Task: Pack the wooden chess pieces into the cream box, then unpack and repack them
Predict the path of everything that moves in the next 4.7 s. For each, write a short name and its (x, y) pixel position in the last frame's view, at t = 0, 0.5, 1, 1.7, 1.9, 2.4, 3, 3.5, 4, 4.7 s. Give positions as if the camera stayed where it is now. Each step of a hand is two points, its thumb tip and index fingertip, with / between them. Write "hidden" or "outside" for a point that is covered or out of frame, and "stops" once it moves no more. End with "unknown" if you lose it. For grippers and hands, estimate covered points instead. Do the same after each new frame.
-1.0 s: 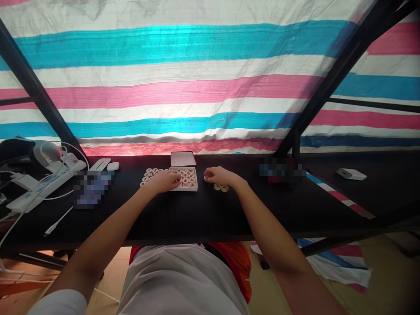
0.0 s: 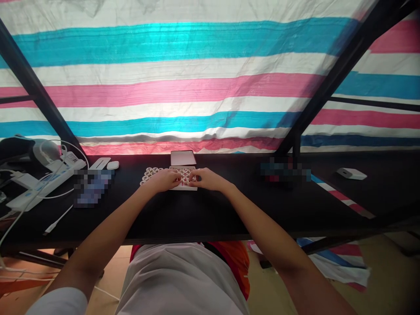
right hand: (190, 185)/(190, 183) (187, 185)/(185, 187) (188, 181)/(185, 183) (191, 179)/(187, 180) (192, 177)/(188, 178) stops

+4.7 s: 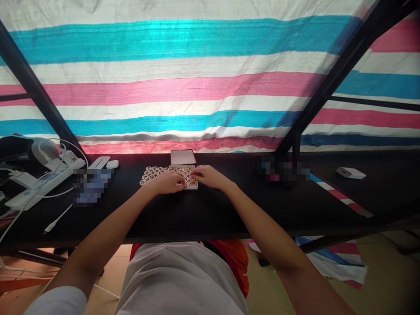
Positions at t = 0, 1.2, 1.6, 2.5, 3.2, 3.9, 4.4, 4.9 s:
right hand: (194, 176)/(190, 177) (194, 176)/(190, 178) (194, 177)/(190, 177) (194, 177)/(190, 178) (193, 177)/(190, 177) (194, 177)/(190, 177) (194, 176)/(190, 177) (202, 172)/(198, 170)

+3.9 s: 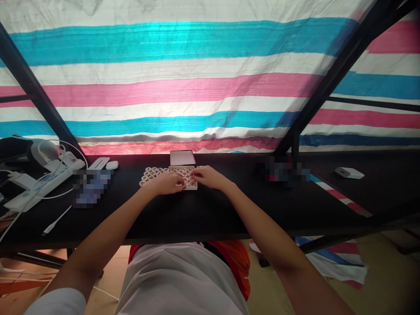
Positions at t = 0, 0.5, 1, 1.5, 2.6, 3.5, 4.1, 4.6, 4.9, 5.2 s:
round wooden chess piece, red character: hidden hidden (217, 185) (216, 186) (185, 208) (184, 209) (180, 202) (163, 183) (166, 184) (168, 183)
left hand: (185, 186)/(183, 188) (185, 187)/(181, 189) (185, 187)/(183, 187) (189, 184)/(186, 186) (185, 214)/(188, 209) (184, 213)/(188, 210) (179, 206)/(179, 205) (168, 183)/(167, 183) (171, 186)/(169, 186) (170, 185)/(170, 185)
right hand: (193, 177)/(190, 178) (194, 177)/(190, 178) (202, 172)/(198, 170) (215, 195)/(212, 190) (191, 212)/(184, 205) (190, 210)/(184, 207) stops

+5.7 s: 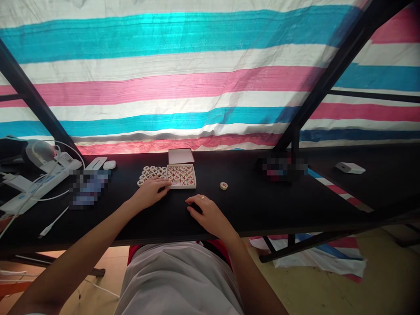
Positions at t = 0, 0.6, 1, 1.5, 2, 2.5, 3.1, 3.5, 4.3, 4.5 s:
round wooden chess piece, red character: (224, 186) (224, 186) (224, 186) (213, 190) (202, 194) (196, 193) (174, 178) (173, 182) hidden hidden
left hand: (169, 189)/(172, 186) (168, 192)/(173, 186) (168, 192)/(174, 186) (169, 193)/(173, 186) (168, 193)/(173, 187) (169, 192)/(174, 186) (169, 193)/(173, 186) (169, 192)/(174, 187) (146, 191)/(143, 185) (144, 190)/(142, 187)
right hand: (190, 207)/(185, 204) (190, 207)/(185, 204) (206, 194)/(204, 185) (213, 193)/(209, 186) (205, 197)/(197, 192) (198, 198)/(192, 194) (175, 180)/(175, 179) (175, 185)/(177, 186) (201, 204)/(197, 200) (200, 204)/(197, 203)

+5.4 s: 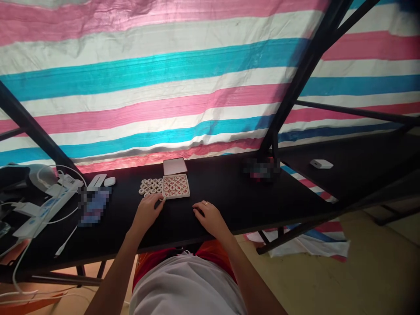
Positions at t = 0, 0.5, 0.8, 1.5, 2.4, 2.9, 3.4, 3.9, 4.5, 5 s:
round wooden chess piece, dark character: (152, 196) (152, 196) (152, 196) (152, 196) (152, 196) (157, 199) (179, 213) (180, 212) (187, 191) (174, 192)
left hand: (163, 200)/(164, 199) (168, 195)/(170, 196) (166, 195)/(168, 196) (166, 196)/(168, 197) (150, 199)/(148, 195) (162, 201)/(161, 195) (177, 217)/(178, 211) (177, 217)/(182, 210) (173, 212)/(177, 210) (173, 212)/(178, 210)
right hand: (196, 209)/(193, 209) (196, 210)/(193, 209) (197, 210)/(193, 210) (196, 210)/(193, 210) (196, 210)/(193, 210) (185, 208)/(184, 209) (182, 215)/(180, 211) (183, 216)/(180, 211) (187, 194)/(185, 188) (175, 195)/(175, 194)

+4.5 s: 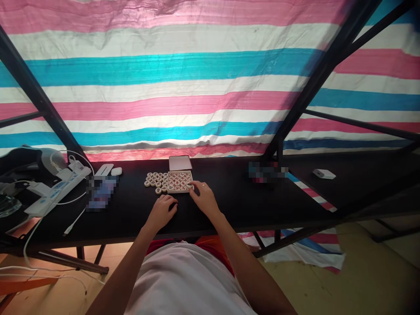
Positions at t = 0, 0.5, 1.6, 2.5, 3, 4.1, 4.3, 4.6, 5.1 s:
round wooden chess piece, dark character: (190, 186) (177, 187) stops
round wooden chess piece, dark character: (158, 191) (158, 191) (161, 196) (169, 202) (180, 208) (183, 187) stops
round wooden chess piece, dark character: (164, 188) (164, 188) (164, 188) (164, 188) (164, 188) (164, 188) (164, 188) (164, 188) (164, 198)
left hand: (175, 205)/(180, 204) (176, 205)/(180, 204) (161, 199)/(160, 199) (169, 204)/(171, 197) (180, 211)/(180, 206) (175, 208)/(179, 207) (168, 199)/(171, 198) (162, 194)/(166, 189) (163, 202)/(165, 199)
right hand: (191, 189)/(188, 184) (179, 189)/(178, 189) (189, 205)/(185, 203) (189, 204)/(185, 204) (184, 213)/(179, 208) (185, 190)/(182, 187) (185, 192)/(182, 184) (192, 187)/(189, 182) (190, 199)/(185, 196)

